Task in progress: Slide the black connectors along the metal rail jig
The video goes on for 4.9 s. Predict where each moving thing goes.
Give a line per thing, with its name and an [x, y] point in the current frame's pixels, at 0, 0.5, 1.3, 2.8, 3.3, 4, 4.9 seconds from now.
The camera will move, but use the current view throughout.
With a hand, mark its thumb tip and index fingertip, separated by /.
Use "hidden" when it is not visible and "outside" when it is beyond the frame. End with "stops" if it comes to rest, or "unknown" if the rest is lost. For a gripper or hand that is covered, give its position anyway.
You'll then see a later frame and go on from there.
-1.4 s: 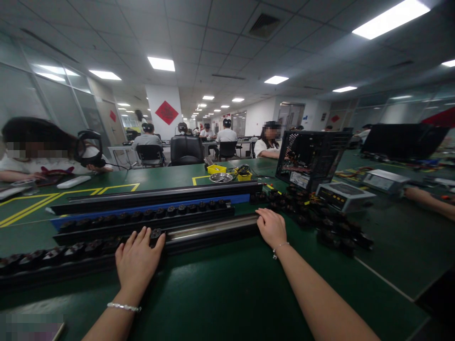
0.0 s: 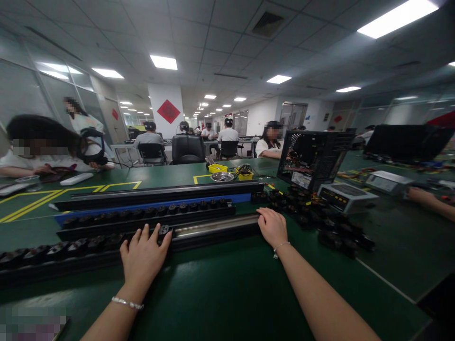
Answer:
black connector: [164, 231] [167, 231] [167, 231] [171, 230] [172, 230] [174, 230] [177, 229]
left hand: [167, 236]/[159, 225] [169, 236]/[160, 225] [171, 238]/[159, 227] [171, 239]/[166, 227] [173, 237]/[167, 226] [173, 238]/[169, 227] [174, 238]/[172, 227]

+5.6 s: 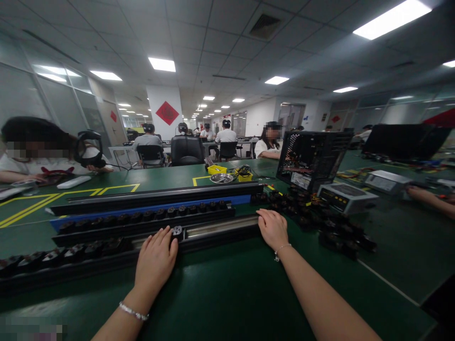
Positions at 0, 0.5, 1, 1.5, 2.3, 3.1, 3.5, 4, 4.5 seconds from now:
black connector: [178, 232] [181, 232] [182, 231] [184, 231] [186, 230] [189, 230] stops
left hand: [177, 241]/[174, 231] [178, 241]/[176, 231] [180, 242]/[176, 230] [183, 242]/[179, 230] [185, 241]/[181, 236] [184, 240]/[185, 236] stops
right hand: [261, 217]/[256, 213] [262, 217]/[257, 213] [261, 217]/[256, 213] [261, 217]/[256, 213] [262, 217]/[256, 213] [260, 217]/[256, 213] [245, 223]/[240, 217] [204, 244]/[194, 235] [207, 245]/[195, 236]

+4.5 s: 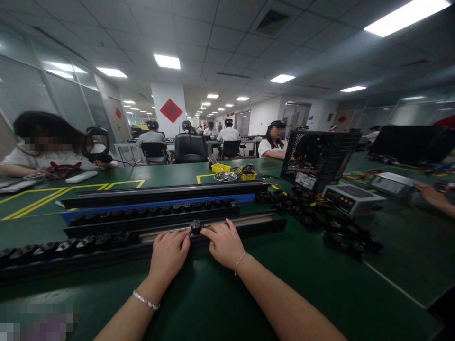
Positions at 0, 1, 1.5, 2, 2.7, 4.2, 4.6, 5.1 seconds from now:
black connector: [196, 226] [200, 225] [203, 225] [204, 225] [209, 224] [216, 224] [219, 223] [220, 223]
right hand: [212, 241]/[200, 233] [216, 240]/[204, 232] [217, 240]/[206, 232] [220, 240]/[208, 232] [223, 238]/[212, 230] [232, 236]/[221, 229] [234, 236]/[222, 229] [236, 236]/[224, 229]

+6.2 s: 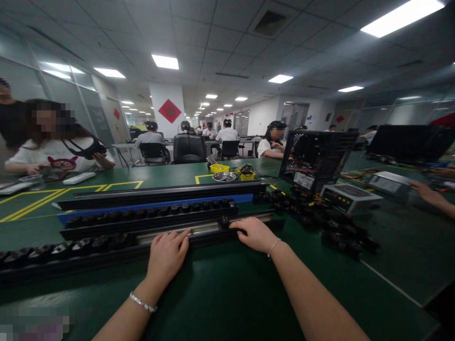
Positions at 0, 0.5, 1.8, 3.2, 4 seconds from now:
black connector: [225, 222] [229, 221] [236, 221] [240, 219] [245, 218]
right hand: [239, 233]/[228, 228] [242, 230]/[233, 228] [231, 222]/[234, 221] [235, 221]/[238, 220] [241, 220]/[244, 215]

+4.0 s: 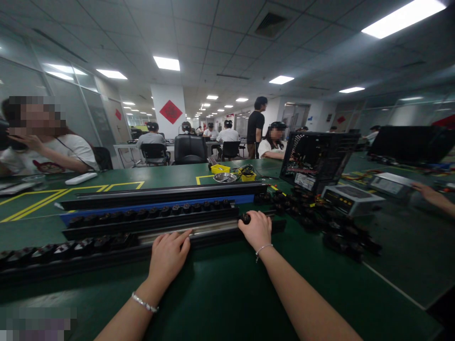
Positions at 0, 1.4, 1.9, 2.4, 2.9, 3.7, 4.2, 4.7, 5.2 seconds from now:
black connector: [246, 219] [252, 217] [255, 217] [257, 216] [259, 217] [264, 216] [267, 215] [269, 214] [272, 214]
right hand: [242, 221]/[245, 215] [249, 220]/[251, 216] [252, 219]/[253, 215] [254, 218]/[256, 214] [256, 218]/[259, 213] [262, 217]/[263, 213] [264, 217]/[265, 213] [266, 216]/[268, 212] [269, 216]/[270, 211]

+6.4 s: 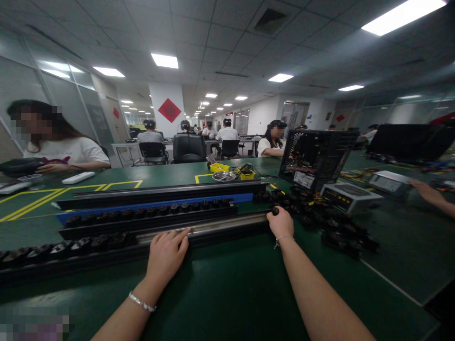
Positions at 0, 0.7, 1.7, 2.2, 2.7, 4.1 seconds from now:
black connector: [275, 211] [278, 212] [291, 213] [308, 220] [311, 225] hidden
left hand: [186, 238]/[190, 229] [186, 237]/[190, 229] [186, 238]/[190, 229] [185, 238]/[190, 229] [131, 235]/[119, 225] [138, 234]/[124, 228]
right hand: [271, 213]/[272, 210] [273, 213]/[276, 210] [284, 213]/[285, 212] [299, 220]/[305, 217] [306, 229]/[308, 224] [267, 219]/[263, 222]

